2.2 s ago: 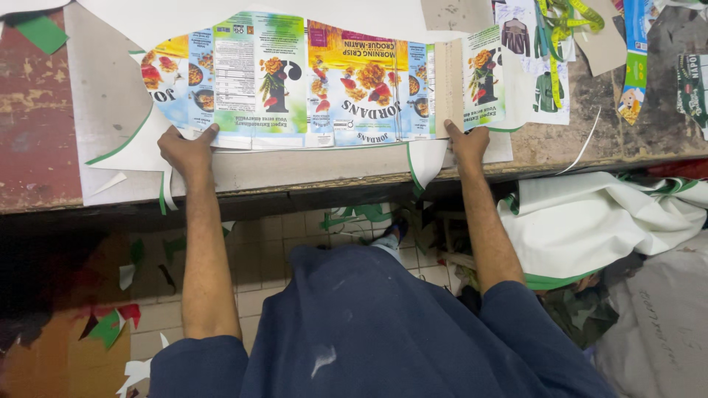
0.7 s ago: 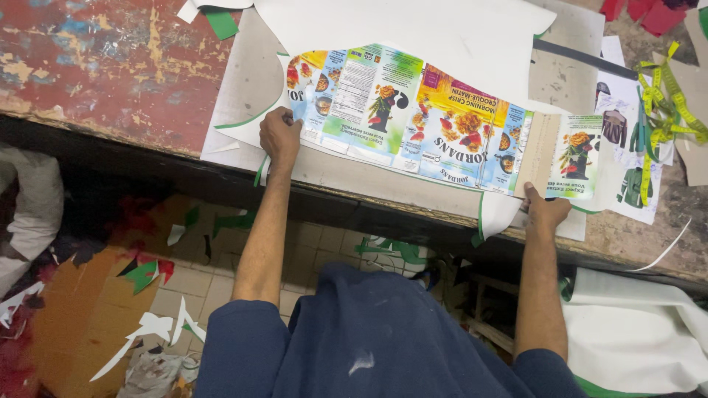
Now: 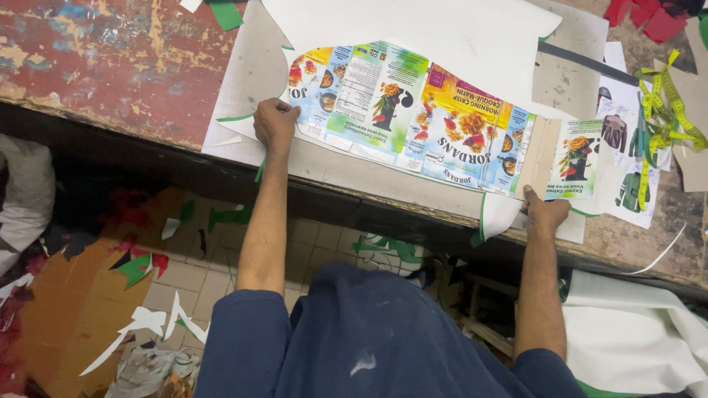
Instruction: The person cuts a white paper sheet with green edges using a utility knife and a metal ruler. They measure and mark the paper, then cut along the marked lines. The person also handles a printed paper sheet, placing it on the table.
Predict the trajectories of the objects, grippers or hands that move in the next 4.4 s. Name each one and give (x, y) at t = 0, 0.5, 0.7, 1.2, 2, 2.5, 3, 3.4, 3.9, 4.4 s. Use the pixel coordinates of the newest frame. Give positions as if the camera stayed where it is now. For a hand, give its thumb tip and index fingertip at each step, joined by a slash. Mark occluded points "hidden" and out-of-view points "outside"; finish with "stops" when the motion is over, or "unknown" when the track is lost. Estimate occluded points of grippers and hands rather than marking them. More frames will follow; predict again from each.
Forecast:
printed cereal-box cardboard template: (429, 119) (432, 121) (435, 119) (436, 121) (426, 128) (390, 136) (391, 139) (388, 144) (371, 151) (386, 141)
white sheet with green edges: (426, 24) (426, 24) (426, 24) (426, 24) (426, 24) (426, 24) (480, 40) (487, 45) (464, 51) (464, 51)
left hand: (298, 112)/(290, 114) (299, 113)/(291, 114) (300, 113)/(291, 115) (302, 118)/(292, 120) (345, 137)/(310, 111) (330, 148)/(294, 104) (341, 150)/(301, 107) (339, 160)/(305, 103) (330, 167)/(287, 109) (330, 149)/(285, 95)
right hand: (528, 187)/(538, 192) (531, 186)/(541, 189) (531, 189)/(541, 193) (534, 189)/(544, 195) (536, 199)/(538, 208) (542, 229)/(541, 230) (650, 229)/(666, 228) (627, 217)/(635, 215) (632, 191)/(624, 178) (574, 197)/(575, 188)

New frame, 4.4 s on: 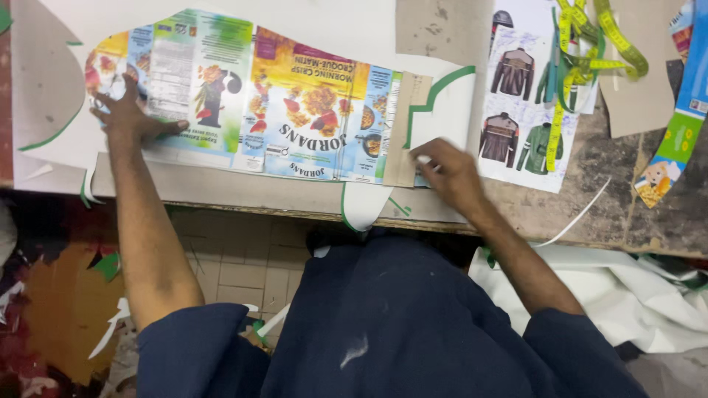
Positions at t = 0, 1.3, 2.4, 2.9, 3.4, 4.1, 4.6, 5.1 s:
printed cereal-box cardboard template: (263, 105) (248, 62) (262, 78) (259, 82) (262, 82) (269, 90) (275, 92) (275, 90)
left hand: (184, 128)/(121, 75) (128, 97)/(140, 50) (146, 89)/(146, 61) (205, 116)/(149, 67) (206, 118)/(154, 69) (213, 122)/(165, 76) stops
right hand: (421, 162)/(418, 151) (126, 120)/(126, 116) (278, 154)/(275, 147) (283, 148)/(281, 143) (351, 156)/(348, 153) (385, 156)/(381, 148) (389, 168)/(388, 161) (379, 160)/(376, 157)

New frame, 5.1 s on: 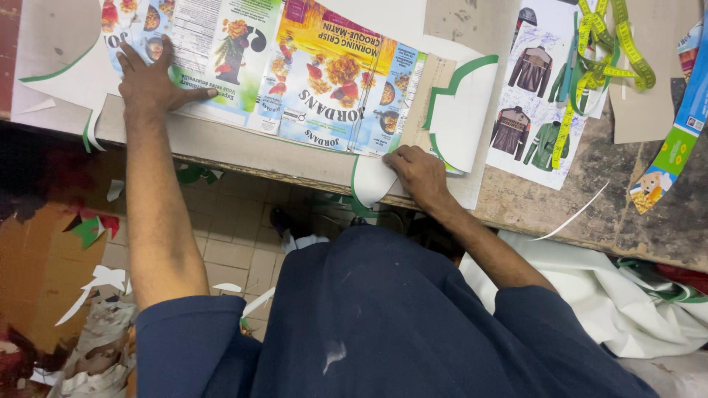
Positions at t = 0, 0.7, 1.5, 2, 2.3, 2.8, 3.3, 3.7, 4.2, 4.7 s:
printed cereal-box cardboard template: (282, 71) (278, 59) (249, 47) (205, 54) (201, 51) (199, 49) (211, 43) (214, 27) (272, 57) (275, 72)
left hand: (214, 97)/(164, 37) (211, 92)/(153, 30) (202, 91)/(137, 33) (194, 96)/(132, 42) (195, 93)/(133, 41) (193, 90)/(133, 40) (188, 87)/(161, 60) (180, 76)/(129, 31) (216, 94)/(154, 38) (215, 108)/(154, 49)
right hand: (390, 163)/(388, 159) (389, 163)/(380, 150) outside outside outside (102, 20)/(93, 22) (113, 82)/(102, 83) (149, 96)/(135, 90) (491, 115)/(495, 107) (468, 132)/(516, 110)

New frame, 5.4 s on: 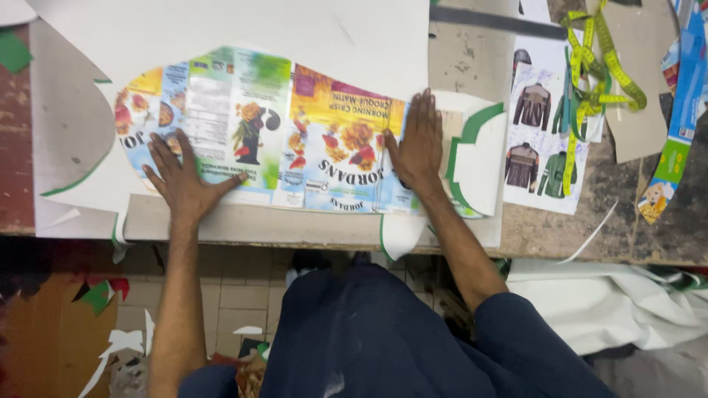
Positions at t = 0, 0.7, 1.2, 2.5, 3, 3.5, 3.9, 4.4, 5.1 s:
printed cereal-box cardboard template: (293, 137) (291, 130) (290, 128) (303, 136) (311, 152) (306, 154) (313, 149) (315, 148) (310, 153)
white sheet with green edges: (277, 28) (277, 28) (277, 28) (261, 2) (268, 11) outside stops
left hand: (244, 182)/(174, 135) (247, 175)/(168, 129) (250, 175)/(171, 128) (248, 177)/(194, 119) (249, 181)/(193, 124) (248, 182)/(193, 125) (250, 179)/(199, 123) (253, 182)/(200, 125) (260, 186)/(207, 129)
right hand: (385, 135)/(422, 99) (288, 116)/(319, 65) (180, 98)/(185, 35) (445, 219)/(463, 203) (466, 203)/(498, 181) (394, 175)/(430, 141) (462, 224)/(502, 211) (448, 208)/(471, 196) (365, 221)/(361, 204)

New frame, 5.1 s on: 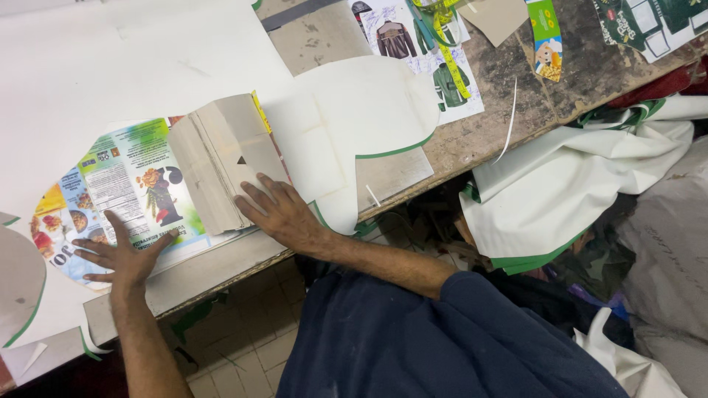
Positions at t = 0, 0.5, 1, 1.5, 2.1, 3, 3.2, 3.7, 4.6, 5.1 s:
printed cereal-box cardboard template: (188, 182) (173, 190) (155, 202) (195, 179) (197, 174) (180, 172) (184, 169) (189, 174) stops
left hand: (174, 236)/(105, 215) (175, 235)/(106, 214) (167, 232)/(104, 216) (169, 237)/(99, 217) (133, 242)/(70, 243) (43, 260)/(27, 262) (50, 257)/(34, 259) (70, 263)/(55, 265) (83, 263)/(70, 265) (81, 258)/(65, 262)
right hand: (258, 211)/(239, 197) (244, 226)/(226, 212) (217, 260)/(197, 247) (330, 181)/(332, 161) (352, 168)/(358, 174) (343, 167)/(349, 170) (345, 168)/(350, 170) (347, 165)/(354, 169) (349, 164)/(357, 171) (349, 164)/(358, 172)

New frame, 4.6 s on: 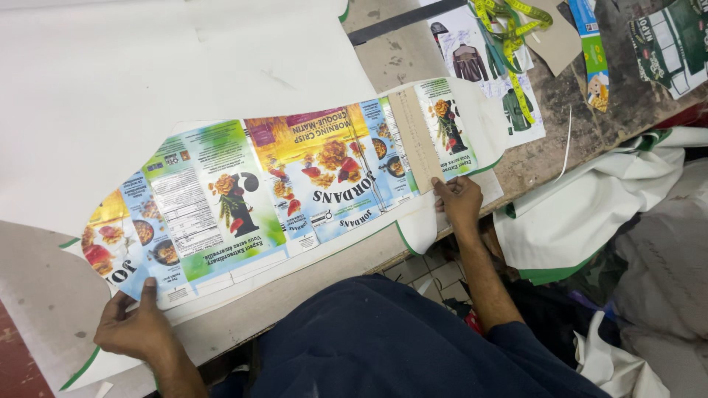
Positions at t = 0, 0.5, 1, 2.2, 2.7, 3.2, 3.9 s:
printed cereal-box cardboard template: (282, 182) (280, 183) (307, 174) (347, 186) (344, 177) (338, 178) (320, 194)
white sheet with green edges: (177, 72) (177, 72) (177, 72) (256, 70) (283, 59) (299, 65) (363, 92)
yellow measuring tape: (509, 24) (509, 24) (509, 24) (509, 24) outside outside outside
left hand: (153, 284)/(138, 287) (148, 279)/(130, 284) (192, 267)/(152, 260) (483, 168)/(465, 160) (461, 161)/(440, 159) (467, 160)/(444, 160) (500, 163)/(484, 141)
right hand: (434, 181)/(440, 187) (434, 181)/(439, 188) (460, 183)/(459, 198) (501, 167)/(500, 149) (559, 22)/(549, 8) (554, 82)/(534, 80) (541, 109)/(538, 105)

